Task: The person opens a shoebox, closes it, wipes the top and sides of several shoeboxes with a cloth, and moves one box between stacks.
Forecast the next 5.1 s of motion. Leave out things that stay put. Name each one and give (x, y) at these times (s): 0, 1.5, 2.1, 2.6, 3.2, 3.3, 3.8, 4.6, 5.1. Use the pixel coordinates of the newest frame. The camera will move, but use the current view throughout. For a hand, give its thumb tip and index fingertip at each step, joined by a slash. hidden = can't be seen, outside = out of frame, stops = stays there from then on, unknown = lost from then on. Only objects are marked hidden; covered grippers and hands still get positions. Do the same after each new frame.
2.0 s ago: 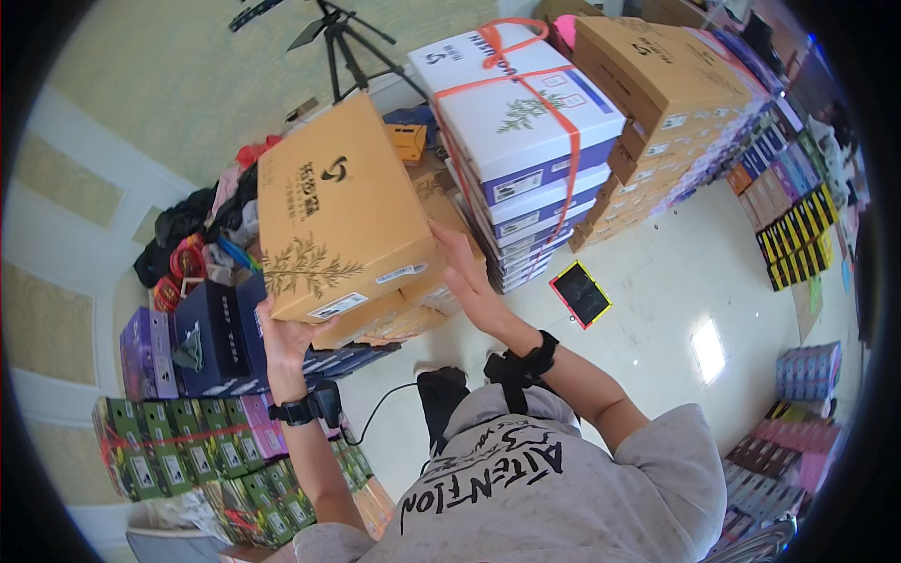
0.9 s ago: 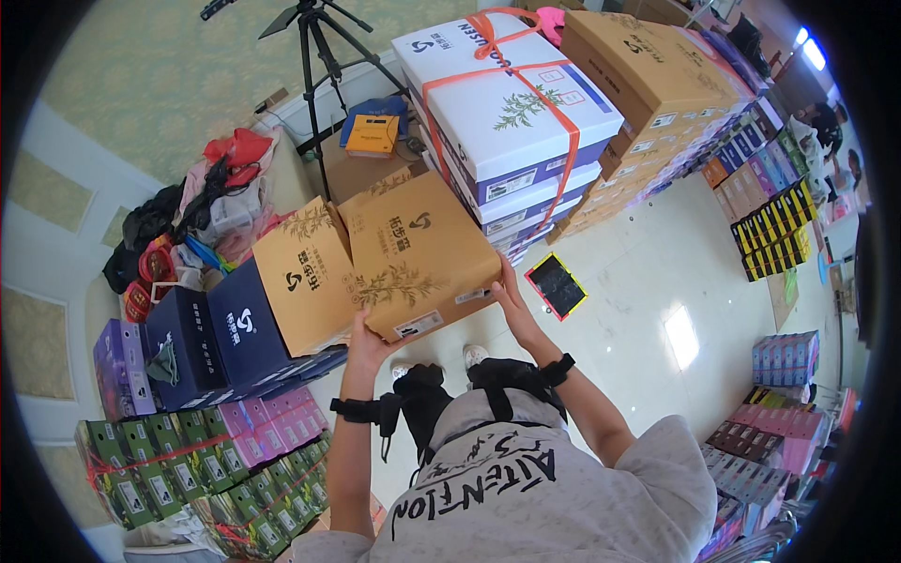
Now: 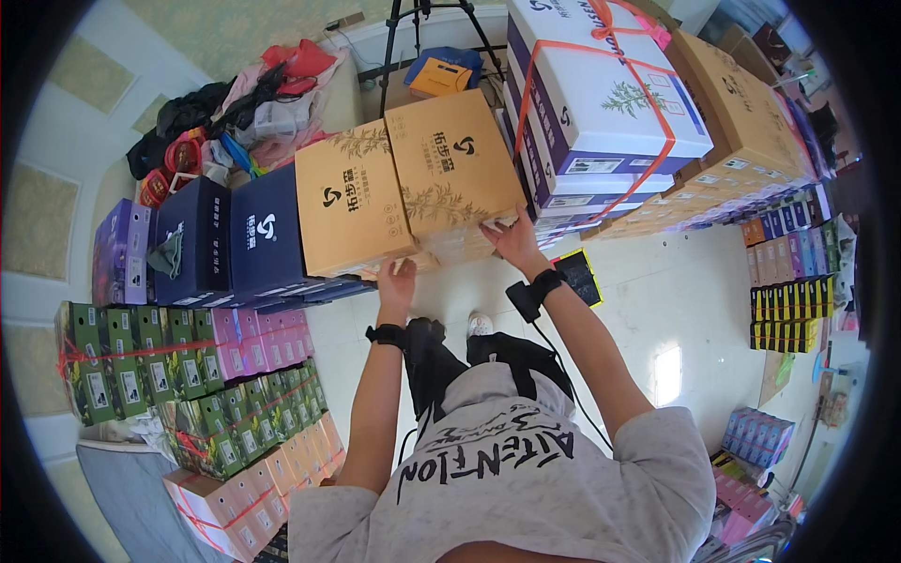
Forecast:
tan shoebox with leaf print: (352, 201) (323, 238) (429, 153) (441, 148) (449, 134) (449, 135) (450, 137) (460, 132) (460, 132)
left hand: (391, 254)/(397, 254) (310, 322)/(330, 303) (386, 220)/(398, 223) (387, 206)/(384, 201) (421, 195)/(405, 192) (422, 193)/(407, 191) (385, 235)/(393, 231) (404, 300)/(394, 269) (240, 312)/(236, 305)
right hand: (518, 201)/(505, 205) (385, 301)/(402, 255) (503, 209)/(524, 178) (486, 230)/(498, 187) (518, 179)/(502, 138) (517, 178)/(500, 141) (506, 189)/(498, 145) (411, 253)/(381, 261) outside

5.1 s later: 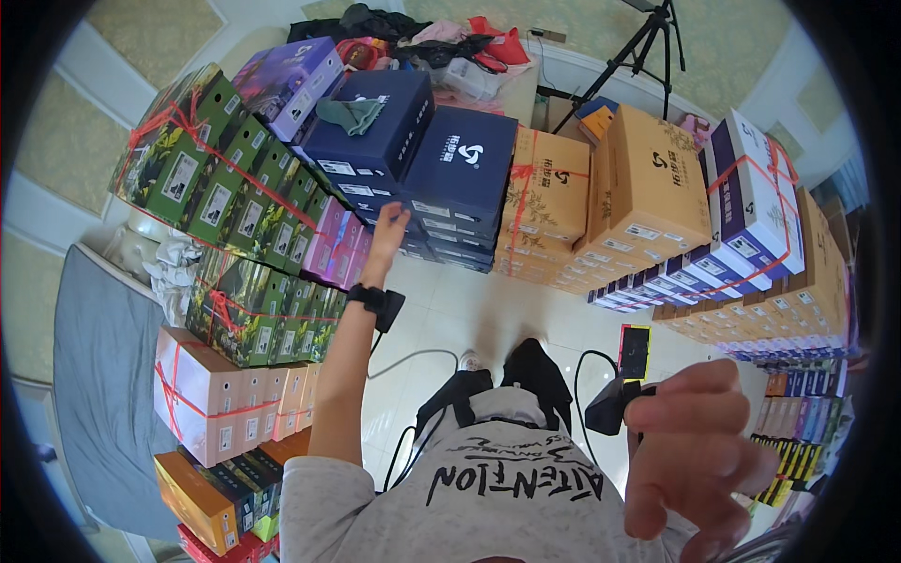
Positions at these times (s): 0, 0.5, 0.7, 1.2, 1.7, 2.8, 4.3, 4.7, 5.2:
green cloth: (352, 114) (352, 114) (347, 114) (376, 111) (490, 152) (532, 260) (539, 246) (555, 170) (541, 197)
left hand: (409, 209)/(401, 201) (344, 154)/(327, 150) (350, 122)/(322, 126) (372, 117)/(373, 106) (469, 146)/(477, 165) (475, 207)/(478, 217) (479, 179)/(478, 179) (489, 147)/(481, 133) (477, 137)/(466, 126)
right hand: (656, 551)/(710, 488) (502, 266)/(489, 220) (539, 232)/(529, 193) (524, 167)/(511, 151) (503, 148)/(494, 149) (542, 251)/(534, 251) (537, 238)/(537, 232) (552, 181)/(562, 165) (510, 202)/(514, 180)

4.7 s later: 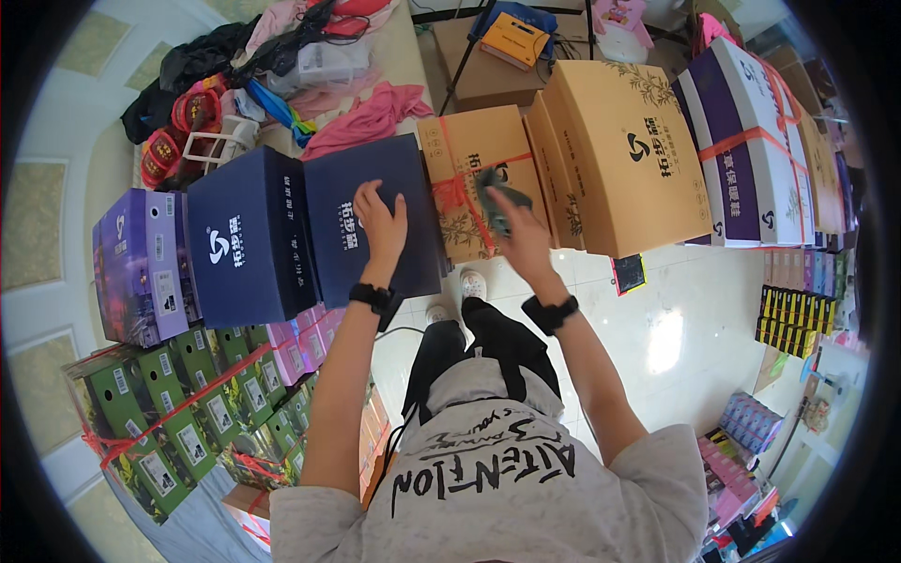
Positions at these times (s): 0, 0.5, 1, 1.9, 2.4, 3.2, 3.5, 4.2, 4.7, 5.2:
green cloth: (500, 201) (488, 211) (491, 198) (512, 170) (512, 211) (485, 153) (508, 132) (483, 249) (520, 268) (510, 267)
left hand: (399, 194)/(379, 179) (377, 179)/(356, 169) stops
right hand: (502, 221)/(507, 189) (453, 231)/(447, 201) (462, 205)/(455, 179) (494, 167)/(491, 143) (498, 217)/(485, 195) (468, 154)/(456, 133) (498, 136)/(490, 113) (483, 266)/(462, 252) (515, 231)/(519, 242) (500, 241)/(495, 242)

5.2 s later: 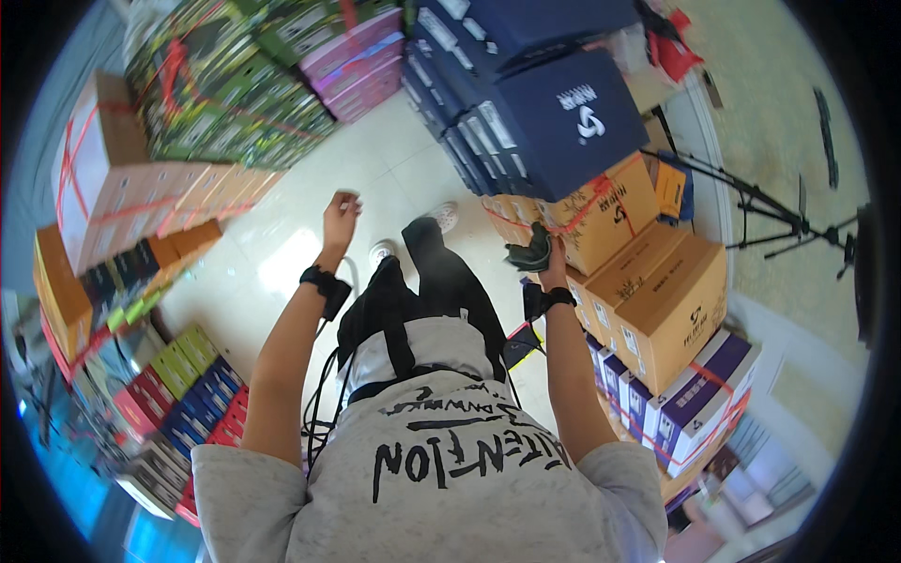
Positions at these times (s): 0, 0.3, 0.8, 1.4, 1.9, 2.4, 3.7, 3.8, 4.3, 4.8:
green cloth: (531, 251) (533, 230) (538, 244) (528, 281) (434, 261) (395, 296) (377, 317) (373, 324) stops
left hand: (355, 197)/(358, 192) (298, 306)/(301, 308) (303, 286)/(309, 285) (315, 255)/(320, 256) (420, 231)/(433, 234) (392, 296)/(375, 299) (352, 300)/(341, 286) (354, 313)/(348, 296) (376, 312)/(363, 300) (366, 312)/(365, 302)
right hand: (555, 233)/(546, 228) (551, 212)/(539, 208) (555, 220)/(543, 219) (539, 259)/(532, 254) (457, 247)/(442, 232) (419, 284)/(405, 258) (393, 342)/(392, 304) (384, 339)/(383, 302) (370, 339)/(362, 291) (367, 340)/(368, 292)

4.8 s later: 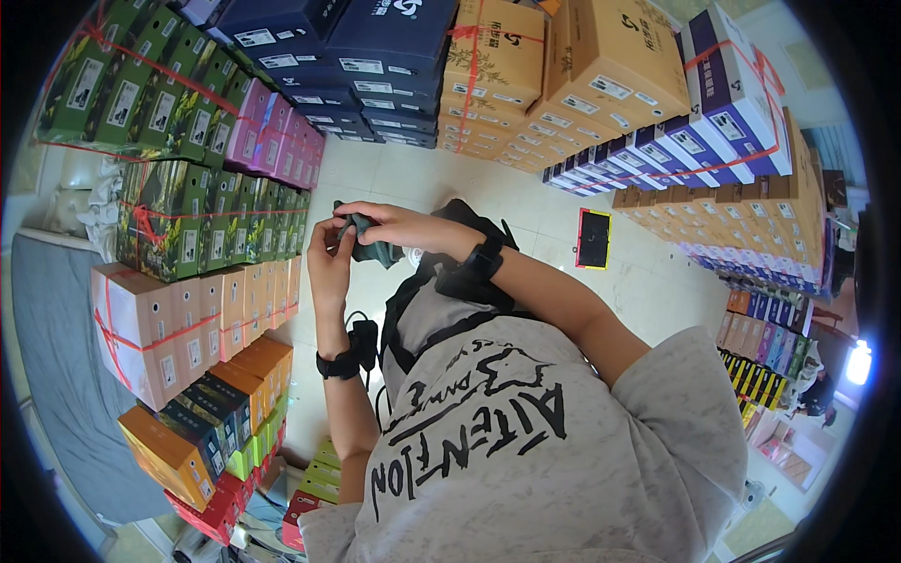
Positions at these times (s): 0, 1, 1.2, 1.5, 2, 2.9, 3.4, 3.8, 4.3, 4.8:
green cloth: (367, 236) (351, 236) (349, 228) (343, 219) (376, 216) (461, 320) (514, 369) (522, 406) (571, 425) (515, 365)
left hand: (347, 224)/(344, 220) (307, 234)/(311, 231) (302, 238)/(304, 231) (276, 252)/(277, 242) (328, 227)/(332, 220) (460, 327)/(458, 318) (502, 374)/(506, 360) (518, 405)/(520, 395) (569, 426)/(567, 419) (505, 368)/(503, 353)
right hand: (363, 243)/(340, 210) (352, 226)/(334, 200) (360, 207)/(343, 190) (400, 179)/(379, 172) (386, 187)/(381, 180) (478, 333)/(471, 318) (516, 390)/(516, 368) (537, 410)/(536, 390) (568, 429)/(583, 394) (571, 304)/(525, 314)

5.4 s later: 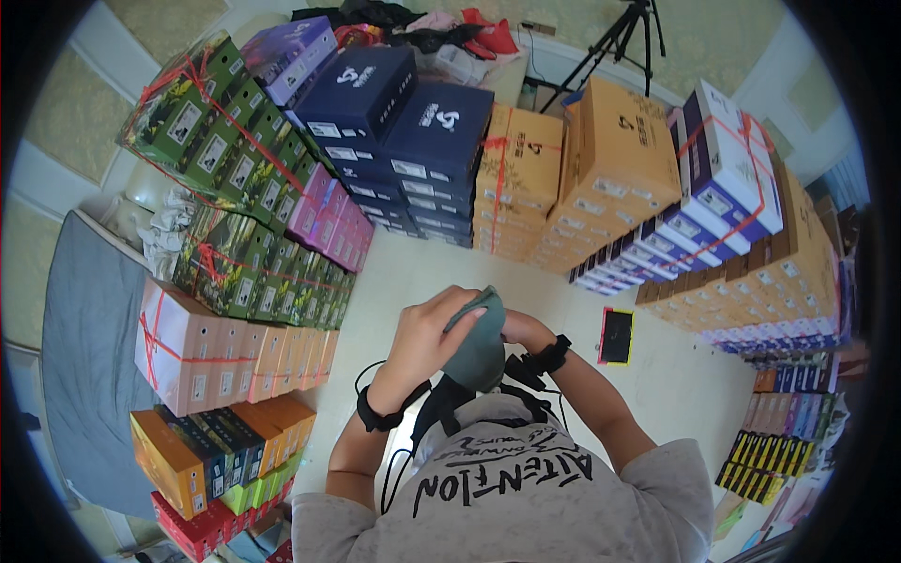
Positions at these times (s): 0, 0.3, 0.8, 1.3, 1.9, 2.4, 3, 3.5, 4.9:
green cloth: (476, 342) (479, 285) (491, 202) (488, 180) (490, 182) (503, 210) (490, 225) (500, 231) (507, 213)
navy shoebox lid: (441, 124) (441, 124) (441, 124) (440, 125) (459, 102) (539, 123) (536, 150) stops
shoe wrapped in tissue: hidden hidden hidden hidden (390, 64) (390, 64) (424, 115) (421, 104) (419, 105)
left hand: (477, 314)/(478, 297) (472, 248)/(479, 237) (453, 167)/(456, 172) (387, 157)/(383, 163) (406, 116)/(409, 114) (474, 125)/(482, 119) (431, 163)/(445, 153) (419, 156)/(421, 143) (431, 145)/(413, 124)
right hand: (466, 311)/(448, 314) (477, 272)/(458, 270) (494, 182)/(485, 191) (484, 160)/(482, 162) (501, 150)/(492, 157) (535, 191)/(522, 184) (511, 207)/(499, 204) (519, 214)/(507, 213) (524, 185)/(533, 192)

